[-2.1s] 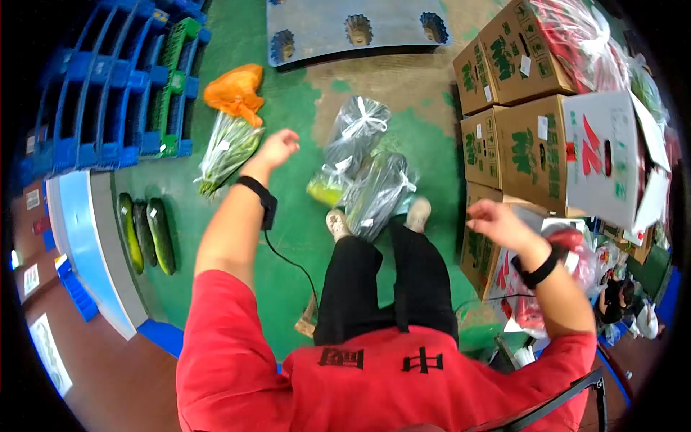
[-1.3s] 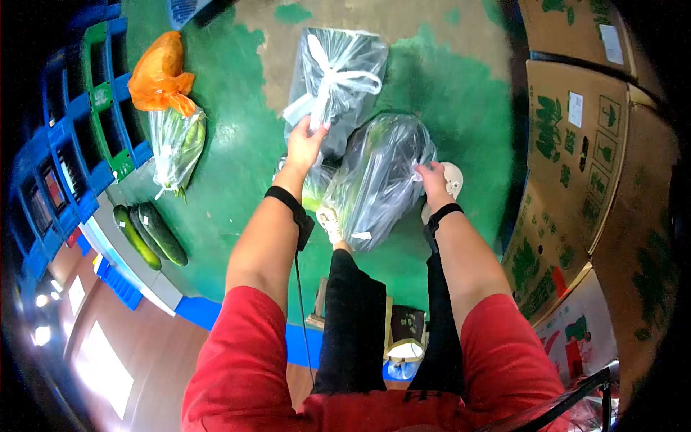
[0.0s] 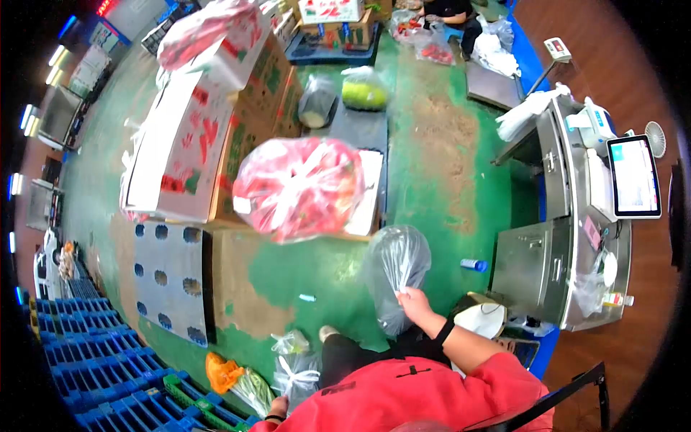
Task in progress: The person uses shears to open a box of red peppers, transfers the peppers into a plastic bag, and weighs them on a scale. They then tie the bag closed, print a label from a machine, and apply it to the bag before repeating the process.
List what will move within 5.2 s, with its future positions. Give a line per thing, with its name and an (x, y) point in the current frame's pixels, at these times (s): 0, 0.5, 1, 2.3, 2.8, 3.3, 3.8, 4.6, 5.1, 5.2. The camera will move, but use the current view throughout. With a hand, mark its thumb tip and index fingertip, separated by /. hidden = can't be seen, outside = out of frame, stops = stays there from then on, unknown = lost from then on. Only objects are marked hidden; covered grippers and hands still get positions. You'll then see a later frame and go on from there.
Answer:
dark winter melon half in clear bag with white bow: (296, 377) (358, 300) (373, 264) (382, 119) (369, 106) (346, 118) (347, 120) (363, 122) stops
long dark winter melon in clear bag: (396, 274) (456, 174) (411, 112) (350, 167) (360, 167) stops
left hand: (288, 394)/(288, 396) (363, 332)/(363, 339) (386, 282)/(395, 282) (409, 111)/(410, 109) (388, 83)/(380, 86) (367, 107)/(361, 109) (373, 114)/(363, 116) (504, 233)/(499, 234) (469, 330)/(458, 335) (457, 353)/(449, 356)
right hand: (397, 288)/(401, 297) (468, 162)/(467, 169) (413, 90)/(416, 93) (331, 155)/(329, 158) (380, 94)/(384, 101) (366, 114)/(363, 116) (374, 117)/(370, 120) (439, 148)/(440, 151) (401, 268)/(401, 269) (379, 294)/(379, 294)

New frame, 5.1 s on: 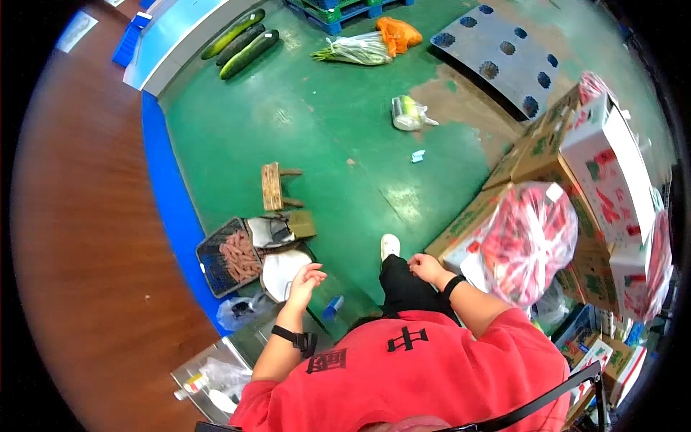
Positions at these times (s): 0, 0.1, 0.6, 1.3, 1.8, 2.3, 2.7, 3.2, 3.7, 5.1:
small winter melon chunk in clear bag: (407, 112) (407, 112) (407, 112) (407, 112) (404, 106) (418, 112) (438, 207) (404, 358) (458, 404) (538, 275)
left hand: (316, 278)/(320, 266) (303, 252)/(306, 243) (300, 169)/(303, 167) (346, 160)/(346, 162) (343, 128)/(346, 131) outside unknown
right hand: (412, 264)/(410, 263) (408, 231)/(407, 230) (438, 138)/(439, 139) (428, 107)/(425, 103) (415, 111)/(415, 115) (421, 121)/(419, 127) (441, 235)/(433, 235) (405, 380)/(400, 375) (458, 426)/(451, 426) (466, 405)/(466, 402)

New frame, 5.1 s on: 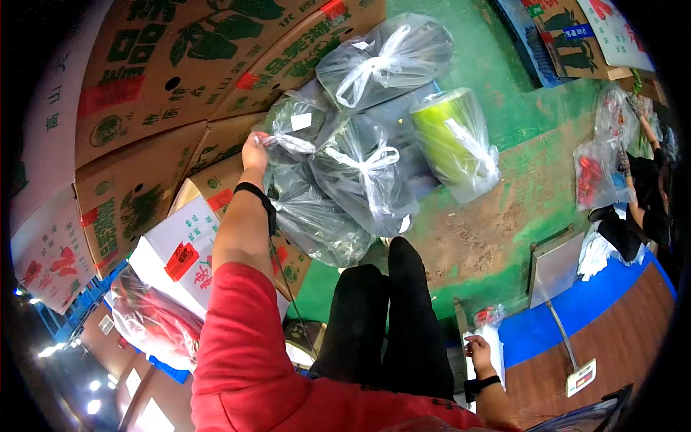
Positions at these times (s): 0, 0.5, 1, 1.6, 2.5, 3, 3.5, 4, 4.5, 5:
small dark-handled knife: hidden hidden hidden hidden hidden hidden outside outside (536, 415) hidden
left hand: (261, 134)/(266, 133) (235, 151)/(243, 130) (265, 304)/(270, 297) (318, 398)/(317, 388) unknown
right hand: (471, 340)/(467, 338) (390, 361)/(396, 341) outside outside (555, 411)/(558, 403) outside outside (432, 431)/(428, 430) (528, 403)/(529, 401) (667, 275)/(666, 275)

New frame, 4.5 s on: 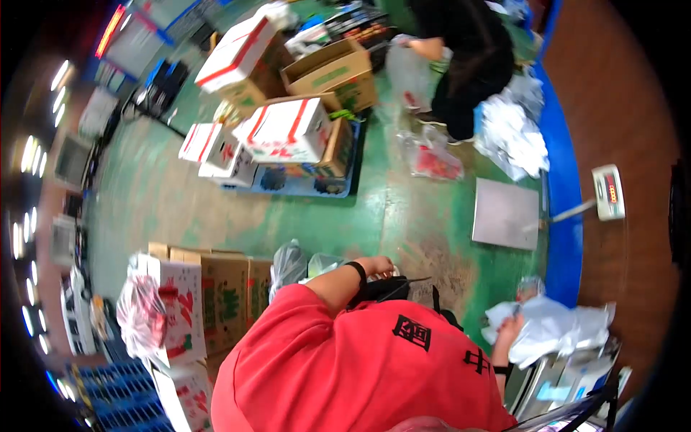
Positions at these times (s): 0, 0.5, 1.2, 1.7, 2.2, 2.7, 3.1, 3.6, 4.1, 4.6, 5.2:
small dark-handled knife: (516, 312) (387, 148) (243, 116) (236, 125) (264, 122) (273, 115) (279, 116) (285, 120) (314, 104) (297, 87) (266, 75)
left hand: (391, 270)/(390, 271) (319, 203)/(321, 203) (257, 181)/(259, 181) (240, 192)/(242, 192) (246, 182)/(249, 181) (251, 149)/(253, 149) (257, 152)/(259, 153) (256, 149)/(258, 150) (293, 125)/(290, 128) (293, 124)/(289, 126) (270, 124)/(267, 117)
right hand: (510, 314)/(513, 311) (399, 160)/(400, 160) (259, 123)/(262, 123) (253, 129)/(254, 130) (283, 126)/(284, 127) (291, 124)/(292, 125) (297, 127)/(298, 128) (305, 128)/(305, 129) (331, 114)/(334, 115) (312, 92)/(314, 93) (282, 80)/(283, 81)

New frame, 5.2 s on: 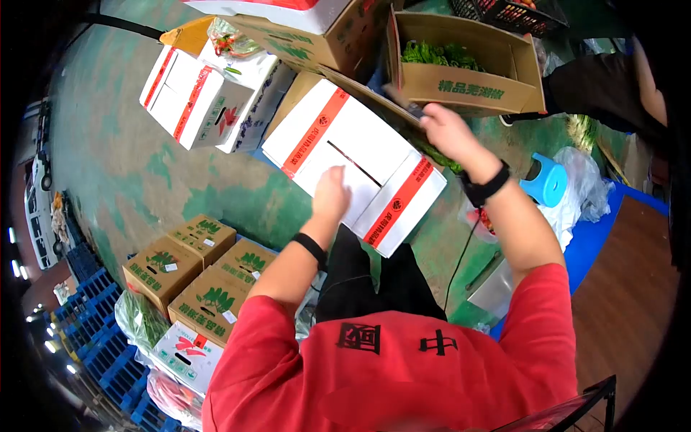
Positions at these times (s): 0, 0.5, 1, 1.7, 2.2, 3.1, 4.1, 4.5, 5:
small dark-handled knife: (403, 102) (345, 88) (377, 112) (435, 226) (438, 229) (492, 322) (489, 315) (488, 313) (459, 312)
white red-taped carton of red peppers: (354, 165) (354, 165) (357, 162) (358, 172) (349, 168) (407, 250) (459, 257) (497, 191) (497, 191)
left hand: (347, 184)/(343, 163) (305, 156)/(301, 119) (304, 134)/(307, 114) (342, 155)/(346, 147) (349, 164)/(346, 156) (370, 296)/(382, 295) (464, 280)/(465, 278) (418, 291)/(417, 288) (320, 280)/(320, 275)
right hand: (424, 116)/(423, 115) (360, 90)/(359, 90) (393, 120)/(393, 118) (430, 232)/(436, 225) (437, 241)/(443, 242) (483, 328)/(483, 322) (503, 306)/(499, 305) (483, 319)/(477, 319) (459, 316)/(453, 314)

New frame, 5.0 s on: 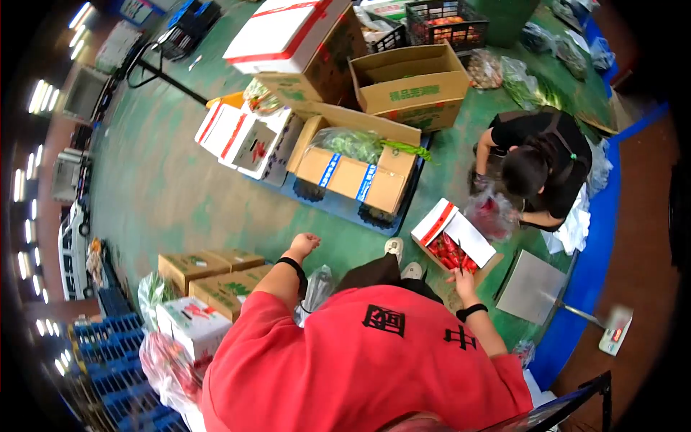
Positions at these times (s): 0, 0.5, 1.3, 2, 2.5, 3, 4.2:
small dark-handled knife: (456, 262) (445, 264) (339, 206) (345, 223) (369, 257) (368, 354) (418, 231)
white red-taped pepper carton: (234, 136) (234, 136) (230, 134) (226, 134) (271, 135) (376, 175) (348, 165)
left hand: (317, 239)/(318, 238) (268, 226)/(271, 224) (228, 142)/(224, 144) (224, 138)/(223, 139) (259, 124)/(260, 126) (383, 176)/(381, 176) (362, 188)/(366, 180)
right hand: (456, 265)/(452, 269) (455, 267)/(449, 272) (333, 217)/(332, 222) (339, 231)/(336, 236) (360, 266)/(356, 269) (358, 352)/(358, 352) (415, 247)/(414, 249)

